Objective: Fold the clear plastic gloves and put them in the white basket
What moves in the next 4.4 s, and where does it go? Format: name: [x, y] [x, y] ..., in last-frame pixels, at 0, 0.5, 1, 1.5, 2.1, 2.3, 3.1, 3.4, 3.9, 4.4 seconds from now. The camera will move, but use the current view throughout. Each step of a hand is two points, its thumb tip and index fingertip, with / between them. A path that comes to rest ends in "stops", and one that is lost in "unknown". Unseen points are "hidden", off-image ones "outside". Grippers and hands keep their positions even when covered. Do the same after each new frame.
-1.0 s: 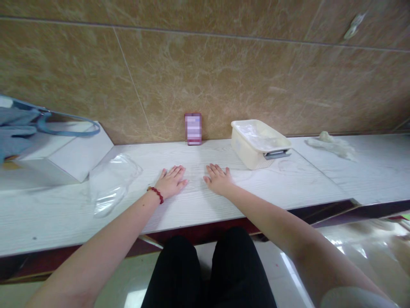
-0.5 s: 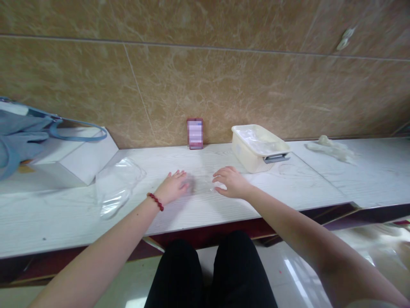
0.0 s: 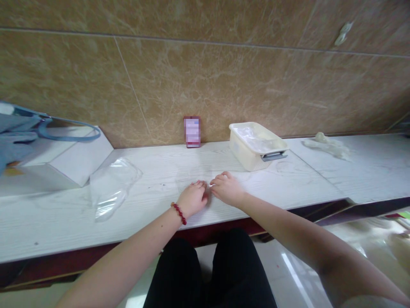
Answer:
clear plastic glove: [202, 180] [205, 177] [203, 162] [192, 163] [192, 168] [193, 173] [192, 163] [192, 162] [193, 163] [195, 167]
left hand: [205, 196]/[208, 188] [204, 191]/[206, 179] [198, 162]/[201, 166] [181, 155]/[187, 153] [183, 168]/[185, 163] [182, 169]/[183, 165] [184, 164]/[182, 161] [184, 166]/[181, 159] [184, 170]/[185, 160] [189, 173]/[188, 161]
right hand: [213, 190]/[213, 191] [212, 183]/[213, 184] [211, 170]/[213, 157] [200, 158]/[200, 161] [202, 164]/[200, 163] [203, 166]/[203, 165] [201, 168]/[202, 155] [200, 170]/[200, 157] [202, 164]/[203, 162] [208, 153]/[204, 160]

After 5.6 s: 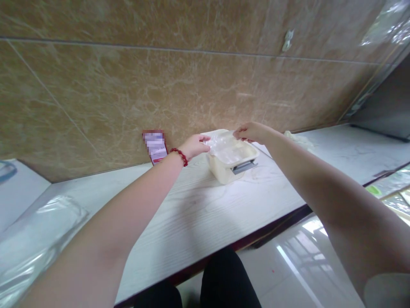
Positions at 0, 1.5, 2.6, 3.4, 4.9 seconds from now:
clear plastic glove: [222, 141] [227, 148] hidden hidden hidden
left hand: [211, 151]/[212, 140] [205, 148]/[204, 146] [54, 255]/[58, 243] [49, 261]/[48, 245] [44, 228]/[48, 224]
right hand: [233, 136]/[234, 138] [252, 141]/[244, 146] [205, 184]/[198, 183] [184, 192]/[181, 193] [125, 213]/[118, 216]

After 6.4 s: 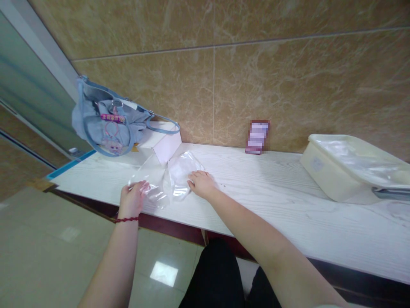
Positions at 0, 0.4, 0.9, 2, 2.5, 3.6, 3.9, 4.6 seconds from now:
clear plastic glove: [152, 182] [154, 186] [142, 181] [222, 160] [258, 145] [262, 182] [260, 185] [242, 180]
left hand: [146, 181]/[140, 182] [147, 176]/[144, 176] [122, 169]/[121, 174] [212, 138]/[211, 137] [252, 119]/[249, 118] [246, 198]/[247, 196] [243, 207]/[246, 205] [226, 171]/[222, 170]
right hand: [188, 182]/[188, 177] [189, 183]/[188, 177] [195, 182]/[188, 178] [239, 141]/[233, 142] [281, 126]/[274, 126] [276, 202]/[268, 198] [279, 211]/[271, 204] [242, 185]/[238, 176]

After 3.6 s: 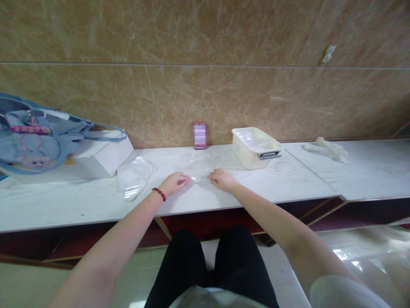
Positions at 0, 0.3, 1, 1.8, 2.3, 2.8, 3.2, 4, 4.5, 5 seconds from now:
clear plastic glove: [200, 168] [199, 170] [190, 171] [188, 169] [191, 171] [192, 172] [194, 172] [199, 170] [206, 167] [209, 163]
left hand: [188, 182]/[191, 181] [186, 188]/[190, 188] [177, 167]/[174, 167] [187, 163]/[183, 159] [183, 169]/[185, 168] [183, 177]/[184, 171] [182, 178]/[183, 170] [189, 165]/[191, 162] [205, 159]/[207, 158] [210, 150]/[210, 151]
right hand: [211, 180]/[207, 178] [213, 185]/[209, 182] [187, 173]/[185, 168] [189, 170]/[187, 159] [192, 171]/[189, 174] [201, 171]/[192, 173] [205, 169]/[197, 173] [216, 159]/[216, 158] [213, 163]/[217, 156] [213, 161]/[211, 152]

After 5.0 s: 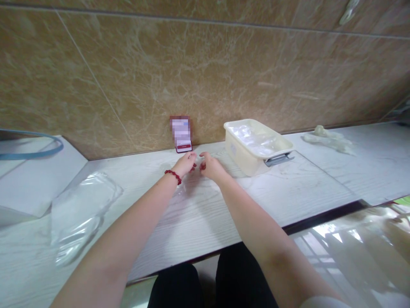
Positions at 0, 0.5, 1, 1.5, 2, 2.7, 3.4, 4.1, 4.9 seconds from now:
clear plastic glove: [198, 174] [197, 175] [196, 175] [194, 177] [193, 179] [190, 181] [182, 192] [178, 205] [176, 187]
left hand: [197, 155]/[197, 156] [196, 171]/[195, 163] [196, 163]/[194, 165] [187, 174]/[189, 167] [186, 174]/[188, 168] [182, 187]/[183, 178] [159, 223]/[163, 224] [159, 252]/[165, 233] [155, 189]/[157, 191]
right hand: [203, 170]/[199, 157] [203, 177]/[196, 160] [205, 172]/[198, 166] [203, 173]/[197, 168] [201, 176]/[196, 172] [202, 180]/[197, 172] [207, 209]/[201, 188] [204, 213]/[196, 198] [199, 183]/[198, 188]

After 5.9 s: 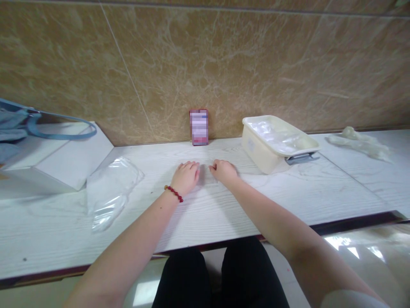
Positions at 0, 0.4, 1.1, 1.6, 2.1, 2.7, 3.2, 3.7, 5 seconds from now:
left hand: [198, 171]/[199, 165] [200, 176]/[202, 167] [189, 173]/[185, 165] [199, 186]/[200, 182] [201, 186]/[201, 187] [203, 187]/[202, 185] [204, 186]/[203, 187] [201, 179]/[205, 171] [187, 171]/[189, 166]
right hand: [211, 167]/[215, 169] [202, 167]/[200, 164] [207, 170]/[209, 161] [218, 182]/[215, 176] [214, 186]/[210, 180] [216, 183]/[215, 184] [218, 182]/[217, 183] [214, 175]/[212, 174] [212, 167]/[211, 166]

